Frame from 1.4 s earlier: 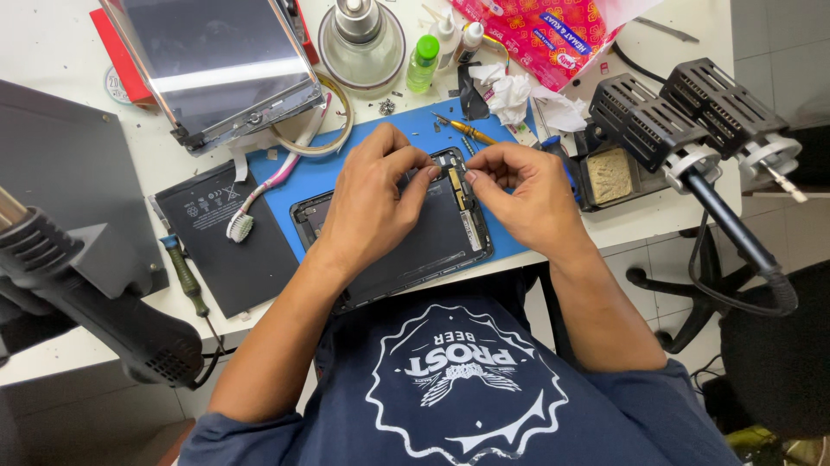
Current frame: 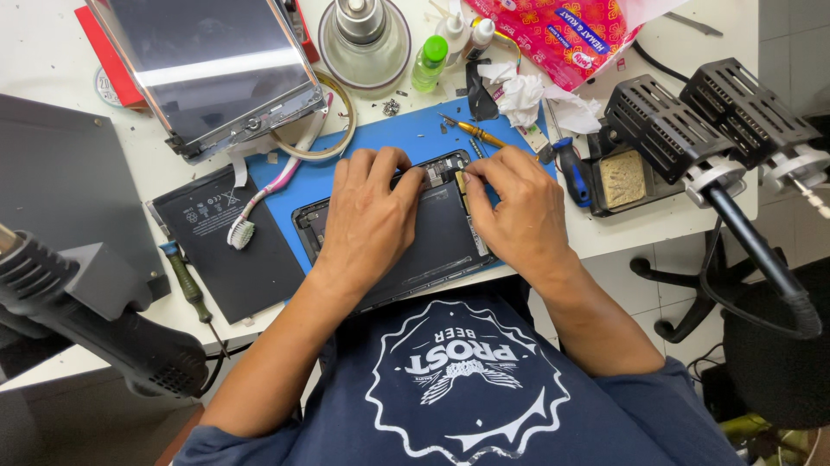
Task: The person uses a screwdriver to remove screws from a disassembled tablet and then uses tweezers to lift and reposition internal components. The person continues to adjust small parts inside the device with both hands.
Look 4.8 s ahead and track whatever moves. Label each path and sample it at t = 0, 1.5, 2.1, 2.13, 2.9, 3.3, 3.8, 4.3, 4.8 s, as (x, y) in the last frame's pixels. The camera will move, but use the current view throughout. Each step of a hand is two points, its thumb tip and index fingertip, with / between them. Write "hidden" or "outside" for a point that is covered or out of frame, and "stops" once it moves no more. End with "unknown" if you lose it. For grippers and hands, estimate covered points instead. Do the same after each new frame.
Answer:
left hand: (415, 181)/(416, 182) (420, 185)/(423, 179) (420, 185)/(419, 180) (420, 184)/(420, 179) (421, 186)/(425, 177) (417, 185)/(426, 174) (414, 190)/(425, 174) (419, 191)/(434, 173) (425, 189)/(434, 173)
right hand: (469, 173)/(470, 173) (456, 163)/(458, 166) (453, 162)/(456, 167) (453, 162)/(456, 167) (451, 162)/(453, 165) (449, 162)/(452, 166) (452, 161)/(454, 163) stops

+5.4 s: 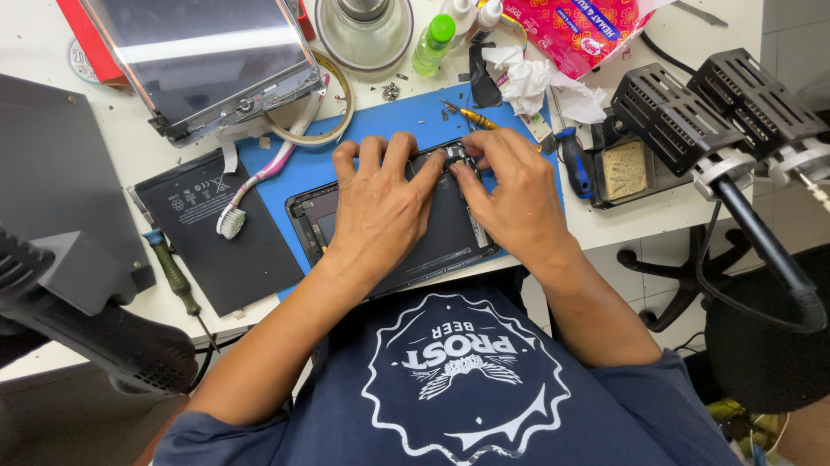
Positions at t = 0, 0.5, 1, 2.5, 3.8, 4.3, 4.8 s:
left hand: (431, 173)/(436, 159) (439, 171)/(436, 159) (445, 168)/(448, 154) (447, 172)/(453, 154) (448, 183)/(447, 155) (450, 183)/(447, 155) (441, 180)/(463, 154)
right hand: (459, 160)/(464, 145) (467, 182)/(471, 173) (469, 178)/(474, 169) (470, 171)/(475, 162) stops

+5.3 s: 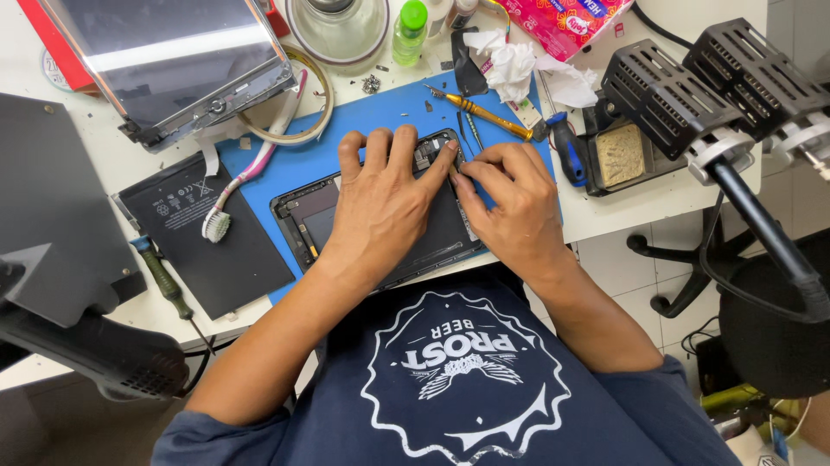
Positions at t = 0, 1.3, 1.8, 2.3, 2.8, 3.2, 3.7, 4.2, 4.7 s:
gold precision screwdriver: (484, 113) (484, 113) (484, 113) (484, 113) (481, 114) (481, 113) (486, 117) (474, 137) (465, 141)
left hand: (425, 173)/(449, 149) (431, 174)/(450, 155) (441, 177)/(450, 172) (435, 188)/(462, 159) (430, 192)/(456, 161) (454, 190)/(459, 162) (455, 187)/(453, 167) (409, 134)/(415, 130) (403, 122)/(415, 120)
right hand: (459, 170)/(464, 168) (458, 176)/(462, 164) (459, 174)/(464, 168) (461, 189)/(465, 171) (502, 130)/(500, 114) (495, 122)/(494, 113) (502, 128)/(505, 124) (487, 145)/(489, 141) (479, 149)/(479, 145)

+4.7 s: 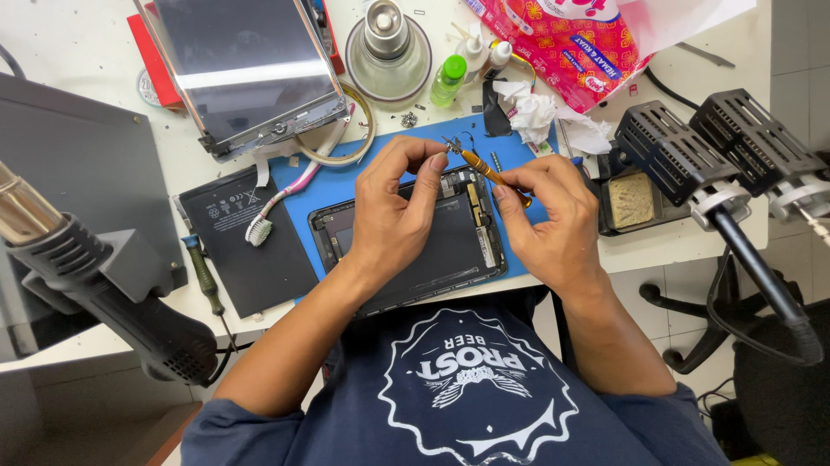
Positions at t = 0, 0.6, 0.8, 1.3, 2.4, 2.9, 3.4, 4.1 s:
gold precision screwdriver: (489, 173) (480, 181) (478, 180) (478, 180) (474, 184) (483, 180) (493, 177) (495, 179)
left hand: (437, 152)/(447, 151) (433, 152)/(442, 154) (434, 154)/(443, 153) (440, 156)/(444, 152) (444, 155)/(450, 153) (437, 151)/(445, 149) (424, 158)/(433, 164) (421, 162)/(431, 169)
right hand: (501, 181)/(501, 178) (486, 192)/(489, 184) (481, 194)/(487, 186) (480, 193)/(490, 187) (474, 198)/(484, 195) (490, 195)/(492, 189) (524, 184)/(508, 171) (526, 183)/(508, 172)

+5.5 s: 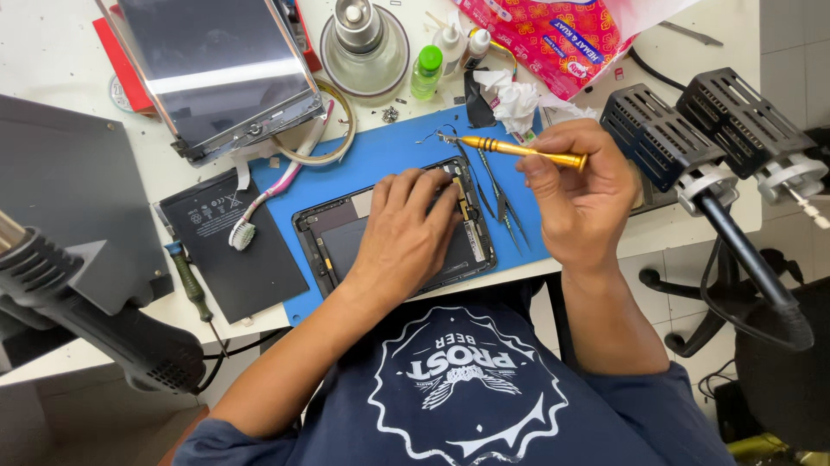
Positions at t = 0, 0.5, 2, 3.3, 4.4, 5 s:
gold precision screwdriver: (516, 150) (517, 134) (511, 162) (477, 156) (492, 156) (481, 154)
left hand: (459, 212)/(456, 189) (478, 223)/(465, 182) (482, 228)/(463, 178) (472, 223)/(467, 181) stops
right hand: (533, 152)/(546, 152) (522, 127)/(532, 134) (504, 151)/(515, 155) (464, 158)/(469, 118) (468, 159)/(476, 130) (457, 165)/(467, 137)

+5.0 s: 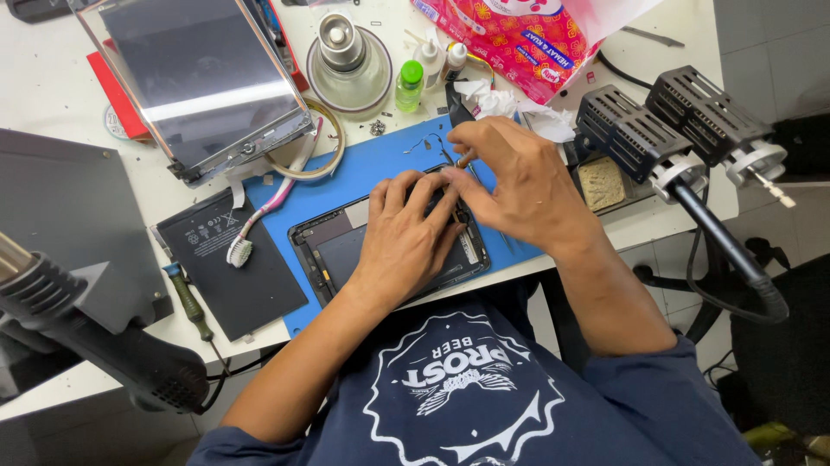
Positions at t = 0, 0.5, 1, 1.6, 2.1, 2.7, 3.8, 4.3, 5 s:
gold precision screwdriver: (467, 157) (473, 157) hidden hidden (512, 134) (508, 141) (515, 151) (527, 153) (526, 155)
left hand: (458, 222)/(456, 188) (459, 223)/(458, 185) (459, 223)/(458, 185) (462, 225)/(458, 185) (453, 213)/(448, 193) (433, 167)/(439, 158) (439, 156)/(442, 167) (421, 149)/(433, 163) (428, 153)/(442, 163)
right hand: (445, 169)/(453, 142) (450, 163)/(458, 141) (449, 163)/(460, 142) (458, 163)/(457, 147) (490, 131)/(537, 97) (482, 140)/(535, 100) (489, 151)/(543, 111) (504, 149)/(574, 115) (501, 153)/(573, 119)

